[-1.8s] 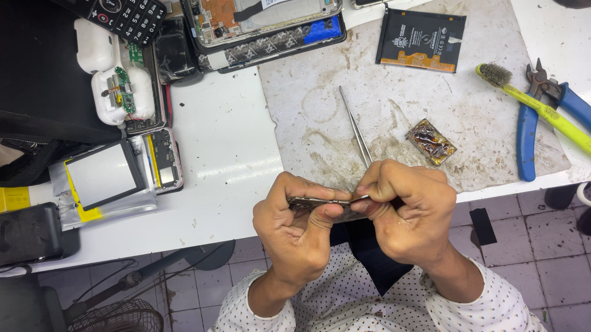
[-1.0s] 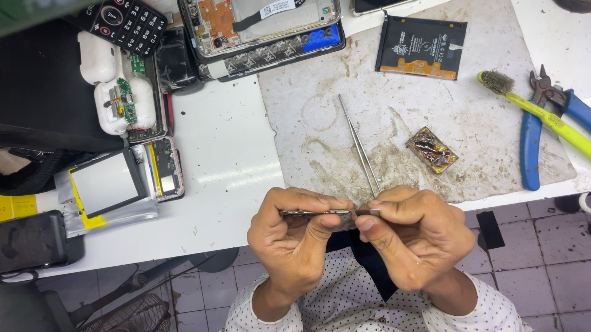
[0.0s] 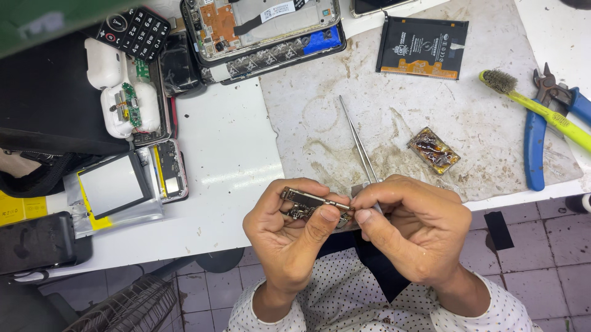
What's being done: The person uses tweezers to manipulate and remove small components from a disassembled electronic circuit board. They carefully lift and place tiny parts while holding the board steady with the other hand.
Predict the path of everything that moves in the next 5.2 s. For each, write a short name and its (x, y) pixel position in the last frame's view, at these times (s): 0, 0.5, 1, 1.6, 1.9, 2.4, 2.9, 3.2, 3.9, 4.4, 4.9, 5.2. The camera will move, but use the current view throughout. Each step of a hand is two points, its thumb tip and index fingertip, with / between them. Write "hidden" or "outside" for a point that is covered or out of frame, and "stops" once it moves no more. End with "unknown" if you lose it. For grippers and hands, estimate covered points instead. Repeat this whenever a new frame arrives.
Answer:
small phone circuit board: (316, 207) (317, 206) (328, 219) (334, 241) (337, 240) (338, 239) (322, 222) (316, 219) (331, 195) (347, 208) (351, 202) (353, 205)
small metal razor blade: (366, 197) (367, 195) (369, 204) (372, 209) (377, 211) (376, 210) (384, 221) (379, 218) (387, 190) (402, 214) (392, 213) (389, 215)
left hand: (328, 203)/(323, 187) (329, 201)/(325, 182) (338, 212)/(330, 207) (349, 229)/(338, 240) (353, 228)/(339, 237) (354, 234)/(337, 239) (337, 261)/(329, 207) (327, 255)/(322, 208) (355, 218)/(312, 164) (374, 229)/(360, 175) (373, 220)/(361, 180) (370, 223)/(361, 180)
right hand: (367, 210)/(362, 201) (368, 211)/(362, 202) (367, 213)/(364, 205) (371, 225)/(371, 216) (361, 227)/(374, 214) (359, 233)/(374, 219) (351, 230)/(367, 223) (348, 227)/(362, 218) (391, 218)/(382, 197) (402, 217)/(411, 198) (400, 213)/(412, 197) (395, 212)/(406, 197)

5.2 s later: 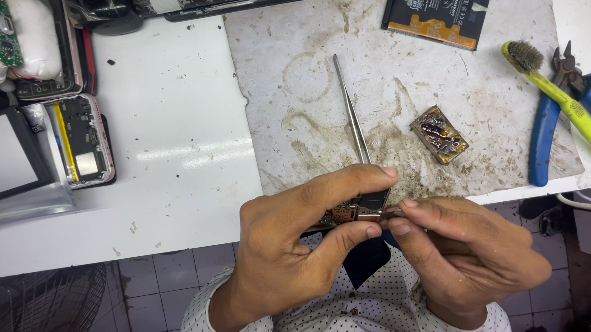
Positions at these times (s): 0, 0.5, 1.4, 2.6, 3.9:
small phone circuit board: (356, 208) (356, 206) (355, 207) (343, 203) (348, 183)
small metal razor blade: (392, 213) (391, 213) (388, 213) (378, 195) (421, 186)
left hand: (376, 232)/(372, 176) (381, 223)/(376, 172) (379, 223)/(377, 171) (371, 208)/(371, 172) (392, 207)/(361, 130)
right hand: (400, 209)/(417, 193) (397, 209)/(415, 195) (391, 209)/(410, 196) (377, 213)/(394, 219) (464, 205)/(482, 187)

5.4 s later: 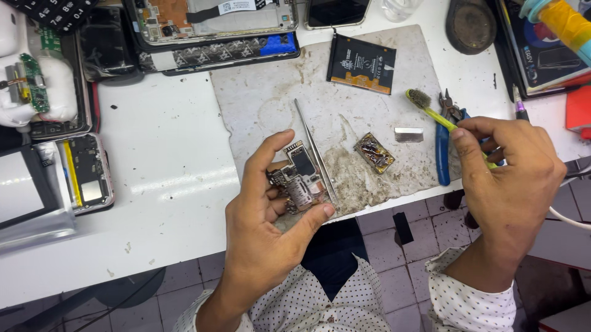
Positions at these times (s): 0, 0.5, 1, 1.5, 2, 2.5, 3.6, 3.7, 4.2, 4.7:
small phone circuit board: (300, 179) (300, 197) (294, 210) (295, 209) (296, 211) (298, 221) (296, 223) (297, 224) (291, 224) (293, 216)
steel tweezers: (315, 150) (324, 139) (408, 218) (407, 218) (404, 216) (377, 189) (370, 186) (369, 186) (371, 183) (397, 179)
left hand: (328, 206)/(288, 134) (329, 230)/(298, 158) (313, 240)/(295, 171) (320, 248)/(297, 177) (318, 250)/(299, 178) (312, 258)/(302, 188) (307, 254)/(307, 198) (308, 254)/(307, 197) (305, 250)/(304, 195) (310, 255)/(297, 187)
right hand: (457, 135)/(470, 132) (332, 170)/(347, 164) (345, 216)/(355, 205) (347, 213)/(385, 202) (340, 214)/(381, 203) (331, 219)/(354, 189) (337, 217)/(348, 190) (336, 217)/(349, 191) (338, 215)/(348, 192) (346, 216)/(354, 205)

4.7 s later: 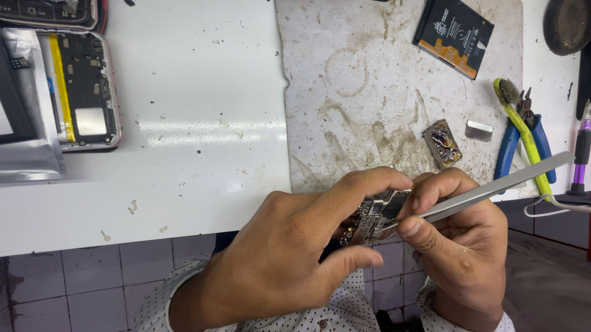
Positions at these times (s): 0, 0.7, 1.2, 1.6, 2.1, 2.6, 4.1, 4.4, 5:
small phone circuit board: (375, 217) (392, 212) (385, 208) (390, 218) (390, 217) (391, 217) (384, 211) (377, 211) (378, 201)
steel tweezers: (480, 193) (510, 206) (503, 233) (501, 199) (479, 177) (480, 170) (555, 206) (415, 135) (435, 154)
left hand: (383, 269)/(401, 182) (387, 221)/(411, 182) (388, 227)/(403, 175) (378, 219)/(409, 187) (364, 209)/(406, 189) (384, 211)/(408, 192) (393, 241)/(387, 178) (390, 253)/(369, 168) (409, 257)/(361, 153)
right hand: (408, 220)/(419, 208) (417, 216)/(420, 211) (416, 222)/(416, 215) (414, 217)/(408, 207) (403, 205)/(398, 202) (403, 198)/(396, 203) (477, 210)/(460, 201) (405, 193)/(418, 163) (376, 280)/(396, 262)

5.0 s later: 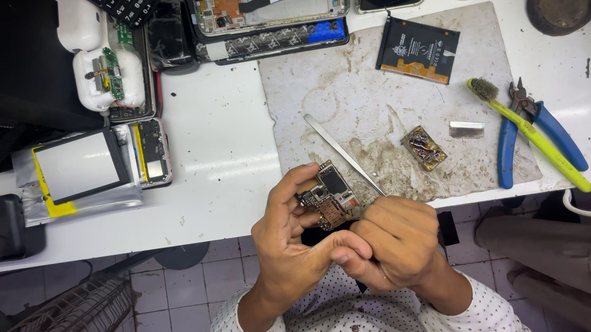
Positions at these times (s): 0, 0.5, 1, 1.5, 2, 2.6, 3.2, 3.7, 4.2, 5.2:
small phone circuit board: (329, 196) (328, 196) (315, 184) (333, 202) (330, 189) (326, 192) (316, 199) (313, 208) (312, 205) (317, 207)
steel tweezers: (344, 155) (344, 155) (344, 155) (363, 150) (373, 151) (484, 196) (435, 197) (368, 169) (349, 163) (350, 151)
left hand: (361, 235)/(312, 166) (358, 230)/(314, 166) (340, 215)/(303, 154) (358, 237)/(333, 158) (339, 228)/(344, 181) (337, 235)/(318, 159) (332, 234)/(321, 165) (330, 241)/(312, 173) (329, 229)/(311, 171) (337, 235)/(316, 175)
right hand: (329, 251)/(360, 243) (330, 241)/(368, 245) (357, 188)/(381, 170) (392, 164)/(402, 161) (400, 168)/(407, 166) (430, 195)/(441, 183) (387, 196)/(405, 182) (345, 186)/(374, 149) (336, 186)/(357, 151) (334, 190)/(346, 159)

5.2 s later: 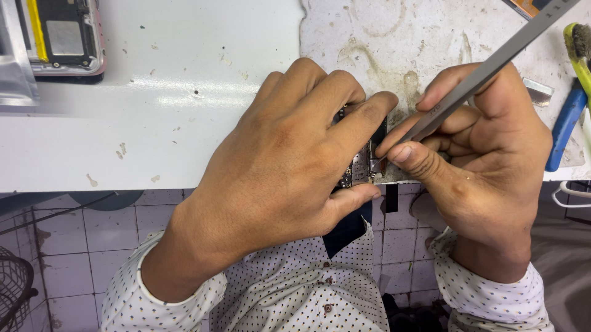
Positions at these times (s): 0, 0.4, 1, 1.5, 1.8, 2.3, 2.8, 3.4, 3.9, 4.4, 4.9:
small phone circuit board: (366, 157) (365, 155) (380, 156) (393, 158) (414, 148) (414, 148) (414, 148) (414, 148) (414, 148) (414, 148) (395, 175)
steel tweezers: (480, 77) (476, 67) (459, 66) (460, 52) (564, 77) stops
yellow-green toothbrush: (585, 78) (585, 78) (585, 78) (585, 78) (585, 78) (585, 78) (585, 78) (585, 78) (585, 78) outside outside
left hand: (378, 201)/(386, 106) (373, 195)/(390, 101) (376, 198)/(394, 105) (386, 210)/(452, 107) (414, 252)/(465, 115) (409, 182)/(401, 173) (391, 169)/(402, 170) (297, 168)/(258, 117) (195, 172)/(158, 107) (387, 217)/(393, 78) (381, 222)/(396, 134)
right hand: (396, 138)/(433, 94) (388, 140)/(415, 103) (404, 123)/(419, 87) (458, 114)/(480, 78) (479, 143)/(509, 128) (472, 179)/(485, 172) (496, 182)/(506, 175) (482, 177)/(494, 172) (581, 178)/(586, 181) outside outside

